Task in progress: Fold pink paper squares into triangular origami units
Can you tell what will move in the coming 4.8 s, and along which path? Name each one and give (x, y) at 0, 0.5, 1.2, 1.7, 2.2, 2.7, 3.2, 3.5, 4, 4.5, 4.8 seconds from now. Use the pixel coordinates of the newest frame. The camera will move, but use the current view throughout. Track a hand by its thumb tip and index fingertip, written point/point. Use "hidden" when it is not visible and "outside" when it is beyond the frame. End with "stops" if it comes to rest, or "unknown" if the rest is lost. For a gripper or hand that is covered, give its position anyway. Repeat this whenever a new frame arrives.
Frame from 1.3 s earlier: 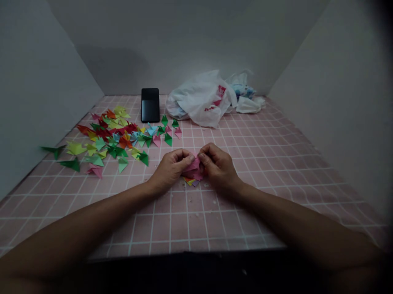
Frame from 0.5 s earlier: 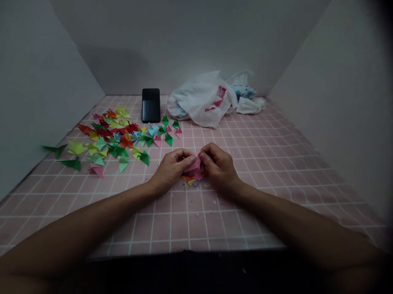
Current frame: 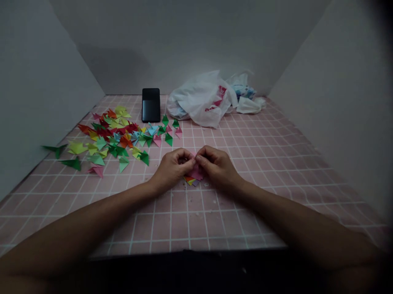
left hand: (198, 161)/(194, 162) (198, 158)/(192, 160) (195, 152)/(192, 159) (197, 158)/(192, 160) (194, 159)/(191, 153) (193, 159)/(192, 154) (192, 159)/(190, 150) (193, 156)/(190, 150) (191, 155)/(187, 149) (197, 156)/(193, 158) (197, 155)/(194, 161)

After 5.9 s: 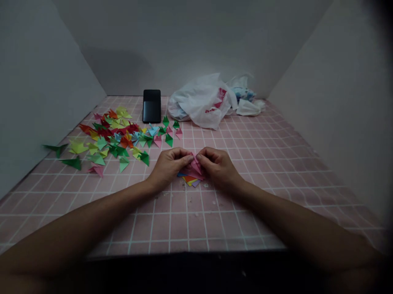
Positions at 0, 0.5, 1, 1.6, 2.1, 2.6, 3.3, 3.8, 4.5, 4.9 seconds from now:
folded pink origami paper: (195, 163) (193, 165) (190, 160) (190, 159) (190, 160) (192, 159) (195, 156) (194, 153) (196, 147) (198, 152)
left hand: (197, 157)/(192, 160) (195, 155)/(191, 161) (190, 150)/(185, 156) (187, 150)/(185, 156) (191, 149)/(185, 155) (197, 153)/(188, 159) (197, 152)/(189, 159) (194, 149)/(187, 157) (195, 154)/(196, 144) (195, 153)/(195, 151)
right hand: (195, 157)/(199, 165) (195, 158)/(199, 167) (193, 158)/(197, 166) (191, 160)/(198, 167) (193, 161)/(200, 168) (196, 158)/(201, 164) (197, 150)/(200, 160) (196, 152)/(203, 162) (203, 147)/(207, 157) (204, 142)/(205, 157)

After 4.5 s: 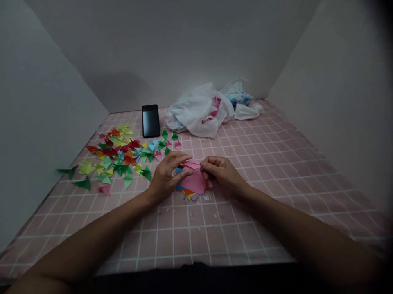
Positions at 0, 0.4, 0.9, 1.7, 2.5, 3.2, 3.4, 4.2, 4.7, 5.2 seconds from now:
folded pink origami paper: (192, 164) (195, 168) (192, 168) (194, 171) (195, 174) (193, 171) (193, 171) (192, 175) stops
left hand: (192, 171)/(192, 161) (191, 170)/(193, 166) (191, 166)/(188, 172) (195, 173)/(189, 177) (196, 173)/(190, 175) (192, 172)/(187, 173) (191, 173)/(187, 172) (189, 170)/(186, 173) (188, 169)/(184, 171) (191, 173)/(187, 173)
right hand: (198, 164)/(204, 172) (199, 161)/(202, 173) (194, 170)/(197, 168) (195, 169)/(198, 177) (194, 168)/(200, 175) (194, 171)/(197, 173) (195, 172)/(197, 174) (194, 173)/(195, 180) (197, 173)/(195, 175) (194, 176)/(195, 177)

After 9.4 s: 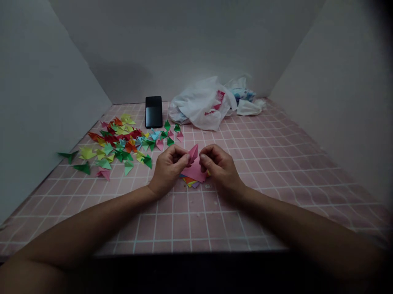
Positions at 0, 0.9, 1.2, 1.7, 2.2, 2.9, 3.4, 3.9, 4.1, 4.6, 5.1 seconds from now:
left hand: (192, 155)/(188, 157) (198, 159)/(189, 159) stops
right hand: (199, 156)/(201, 159) (196, 160)/(201, 157) (198, 154)/(199, 160) (195, 160)/(200, 161) (195, 158)/(200, 160) (197, 161)/(200, 159) (198, 163)/(199, 160) (195, 157)/(198, 161) (194, 159)/(199, 161) (193, 163)/(197, 162) (192, 165)/(195, 164)

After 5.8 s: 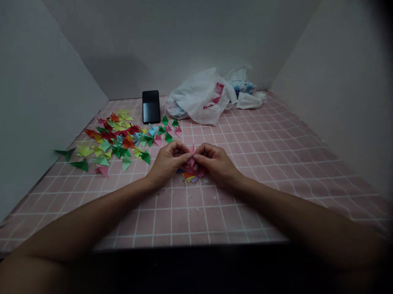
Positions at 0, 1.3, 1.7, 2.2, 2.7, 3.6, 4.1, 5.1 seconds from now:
right hand: (190, 155)/(196, 158) (195, 155)/(197, 157) (195, 153)/(197, 157) (197, 148)/(197, 155) (194, 153)/(196, 156) (193, 153)/(195, 155) (196, 154)/(200, 159) (196, 157)/(196, 155)

